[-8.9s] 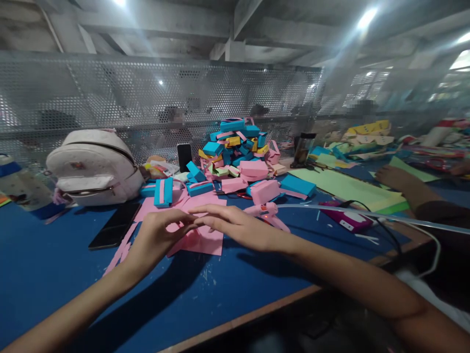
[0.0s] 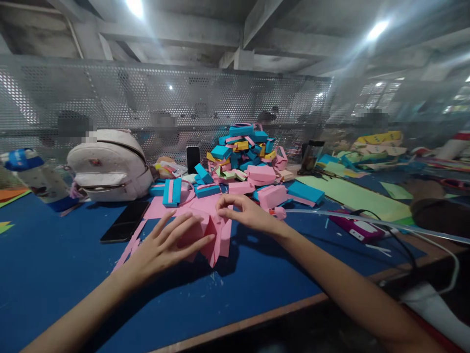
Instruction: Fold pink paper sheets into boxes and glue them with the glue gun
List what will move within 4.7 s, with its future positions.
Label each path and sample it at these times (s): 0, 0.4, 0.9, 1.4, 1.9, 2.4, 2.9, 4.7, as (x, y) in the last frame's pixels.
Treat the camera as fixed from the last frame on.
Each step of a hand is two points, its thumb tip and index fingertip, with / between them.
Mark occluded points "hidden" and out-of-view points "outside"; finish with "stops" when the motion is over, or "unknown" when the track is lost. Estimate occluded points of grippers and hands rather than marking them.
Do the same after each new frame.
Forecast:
pink paper box: (200, 232) (200, 234) (200, 233) (200, 235) (200, 235) (200, 235) (200, 234) (183, 215)
left hand: (184, 243)/(210, 238) (187, 246)/(212, 239) (186, 245)/(211, 239) (188, 247)/(212, 241) (188, 248)/(212, 241) (191, 251)/(212, 241) (193, 251)/(214, 243) (180, 233)/(172, 199)
right hand: (217, 212)/(220, 215) (214, 217)/(218, 220) (215, 220)/(219, 218) (216, 217)/(218, 220) (216, 218)/(217, 220) (217, 218)/(215, 215) (215, 219)/(220, 224) (216, 216)/(218, 188)

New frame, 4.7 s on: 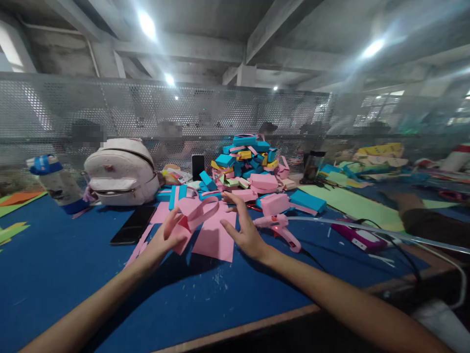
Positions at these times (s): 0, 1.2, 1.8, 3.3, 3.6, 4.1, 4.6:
pink paper box: (192, 218) (196, 233) (198, 227) (208, 222) stops
folded pink paper strip: hidden hidden (164, 242) (187, 279) (223, 264) (229, 266) (219, 260)
left hand: (188, 235)/(181, 203) (193, 247)/(187, 207) (175, 223)/(178, 212) (202, 270)/(184, 300) (203, 262)/(199, 282) (213, 263)/(216, 264) (208, 258)/(215, 260)
right hand: (223, 220)/(225, 194) (207, 248)/(201, 217) (208, 246)/(206, 214) (202, 274)/(199, 266) (228, 269)/(221, 258) (244, 265)/(226, 267) (228, 255)/(232, 263)

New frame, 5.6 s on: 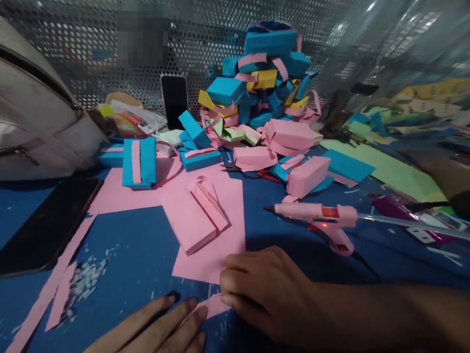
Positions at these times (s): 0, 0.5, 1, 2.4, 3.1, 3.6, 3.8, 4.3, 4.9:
folded pink paper strip: (211, 307) (220, 301) (210, 313) (219, 331) (207, 320) (213, 331) (203, 310) (201, 305) (201, 304)
pink glue gun: (323, 219) (323, 219) (323, 219) (323, 219) (320, 222) (344, 236) (333, 252) (293, 262) (289, 264)
right hand: (227, 296)/(231, 299) (235, 295)/(230, 294) (242, 294)/(220, 295) (371, 343)/(355, 345) (335, 245)/(314, 236) (363, 267)/(331, 262) (360, 290)/(333, 286) (324, 318)/(312, 303) (313, 313)/(310, 307)

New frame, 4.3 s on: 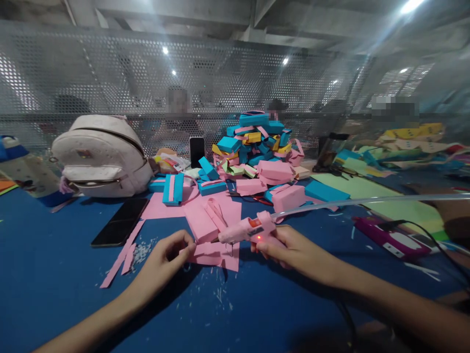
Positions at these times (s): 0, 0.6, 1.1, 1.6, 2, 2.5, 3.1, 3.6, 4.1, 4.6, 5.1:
pink glue gun: (253, 231) (250, 232) (248, 233) (248, 234) (248, 234) (250, 233) (251, 231) (275, 219) (297, 221) (303, 225) (307, 230)
right hand: (255, 242)/(264, 254) (251, 239)/(261, 253) (249, 241)/(262, 254) (249, 243)/(259, 256) (249, 246)/(265, 259) (250, 241)/(266, 254) (252, 240)/(269, 253) (275, 226)/(277, 235) (297, 231)/(299, 236) (305, 235)/(304, 239) (333, 279)/(320, 254)

